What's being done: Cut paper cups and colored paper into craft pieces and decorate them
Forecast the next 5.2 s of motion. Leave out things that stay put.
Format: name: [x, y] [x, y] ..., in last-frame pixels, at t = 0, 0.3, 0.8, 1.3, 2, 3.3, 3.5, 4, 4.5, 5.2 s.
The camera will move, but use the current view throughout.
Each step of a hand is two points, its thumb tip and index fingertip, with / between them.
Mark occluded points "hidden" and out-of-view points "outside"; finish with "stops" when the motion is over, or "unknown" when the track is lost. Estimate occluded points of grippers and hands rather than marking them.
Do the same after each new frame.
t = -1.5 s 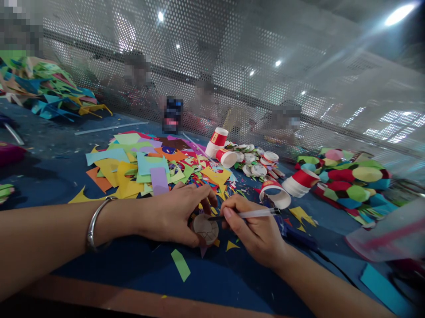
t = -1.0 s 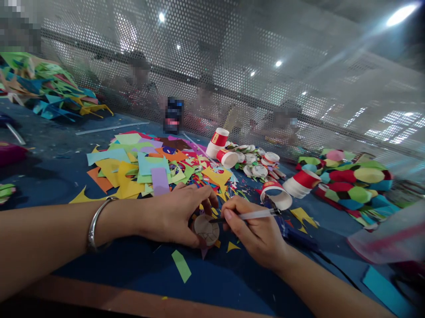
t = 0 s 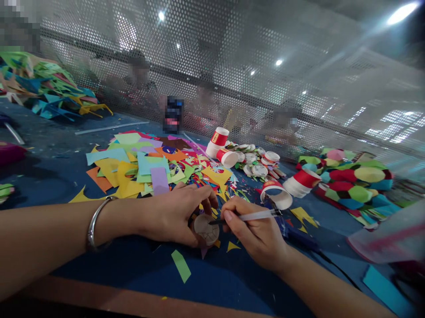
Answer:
right hand: [227, 211]/[224, 224] [227, 211]/[224, 224] [228, 212]/[225, 225] [230, 211]/[227, 224] [229, 213]/[227, 227] [233, 215]/[231, 230] [232, 215]/[229, 231] [228, 217]/[225, 230] [228, 217]/[225, 231] [229, 212]/[228, 227]

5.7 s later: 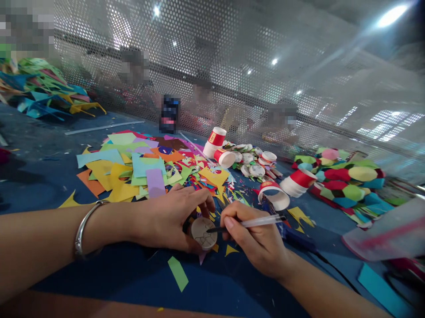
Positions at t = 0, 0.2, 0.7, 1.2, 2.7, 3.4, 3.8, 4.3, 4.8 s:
clear pen with black tip: [246, 224] [246, 224] [242, 220] [243, 219] [241, 219] [240, 217] [238, 218] stops
right hand: [228, 217]/[225, 232] [228, 217]/[224, 232] [225, 215]/[220, 227] [225, 215]/[220, 226] [224, 214]/[218, 223] [222, 213]/[217, 220] [221, 213]/[217, 222] stops

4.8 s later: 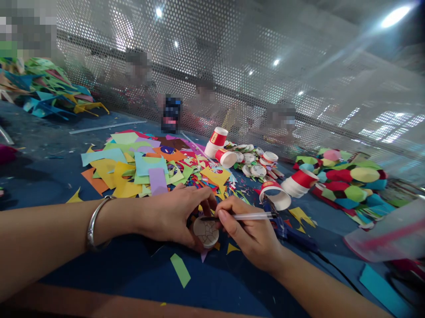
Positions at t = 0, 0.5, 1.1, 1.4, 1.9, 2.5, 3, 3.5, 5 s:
clear pen with black tip: [239, 217] [241, 218] [240, 218] [238, 217] [239, 218] [238, 219] [235, 219] [237, 219] [235, 225]
right hand: [222, 212]/[217, 221] [225, 213]/[221, 224] [221, 213]/[218, 223] [222, 214]/[217, 223] [220, 213]/[217, 224] [220, 215]/[216, 226] [218, 216]/[214, 224] [221, 216]/[217, 225] [218, 223]/[213, 231]

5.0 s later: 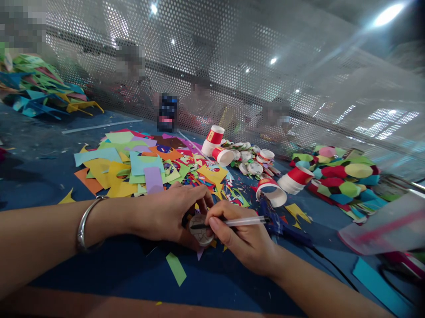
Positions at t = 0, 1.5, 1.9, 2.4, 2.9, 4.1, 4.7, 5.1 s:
round white paper cup base: [202, 230] [202, 230] [202, 230] [202, 230] [201, 230] [208, 192] [219, 199] [219, 199]
clear pen with black tip: [230, 223] [236, 223] [238, 220] [238, 216] [235, 217] [268, 198] [248, 200] [253, 201]
left hand: [203, 251]/[210, 213] [204, 254]/[210, 214] [205, 252]/[211, 214] [202, 252]/[212, 213] [201, 252]/[212, 213] [209, 205]/[211, 171] [210, 203]/[212, 166] [208, 193]/[206, 174]
right hand: [213, 221]/[208, 229] [219, 219]/[215, 233] [220, 216]/[217, 229] [221, 212]/[216, 224] [218, 212]/[215, 225] [247, 185]/[238, 184] [228, 189]/[229, 187] [230, 187]/[231, 186]

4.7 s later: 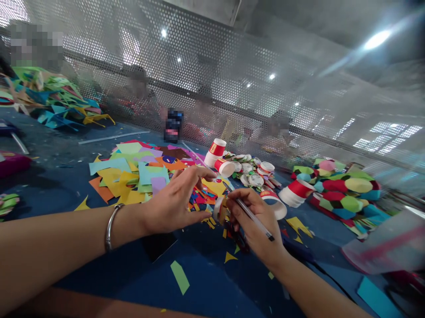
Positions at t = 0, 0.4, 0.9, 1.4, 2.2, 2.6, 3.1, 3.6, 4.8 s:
round white paper cup base: [221, 210] [222, 210] [215, 214] [210, 211] [215, 206] [215, 205] [210, 190] [210, 191] [212, 196]
clear pen with black tip: [248, 212] [253, 213] [252, 215] [250, 211] [249, 211] [249, 211] [257, 221] [250, 218] [249, 216]
left hand: [213, 213]/[215, 179] [211, 204]/[209, 186] [214, 228]/[227, 199] [212, 212]/[214, 193] [208, 213]/[211, 194] [206, 205]/[206, 196] [202, 191]/[201, 184] [202, 192]/[200, 186] [205, 198]/[203, 188]
right hand: [229, 200]/[230, 199] [231, 199]/[232, 198] [231, 204]/[231, 202] [230, 203]/[231, 198] [229, 203]/[230, 198] [229, 203]/[230, 198] [240, 206]/[230, 204] [233, 210]/[230, 206] [237, 212]/[227, 209]

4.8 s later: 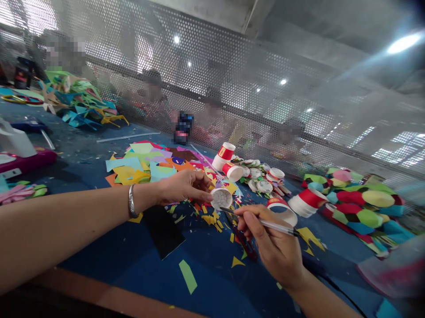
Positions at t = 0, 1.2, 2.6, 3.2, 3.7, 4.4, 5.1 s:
round white paper cup base: [221, 199] [212, 231] stops
clear pen with black tip: [259, 222] [253, 229] [245, 231] [231, 213] [236, 210] [242, 218] [237, 220]
left hand: [215, 200]/[213, 191] [207, 236]/[217, 208] [204, 248]/[209, 227] [204, 248]/[208, 226] unknown
right hand: [247, 217]/[236, 213] [245, 222]/[236, 231] [232, 224]/[237, 242] [222, 201]/[222, 221] [223, 205]/[217, 218] [232, 210]/[226, 223] [228, 213]/[221, 229]

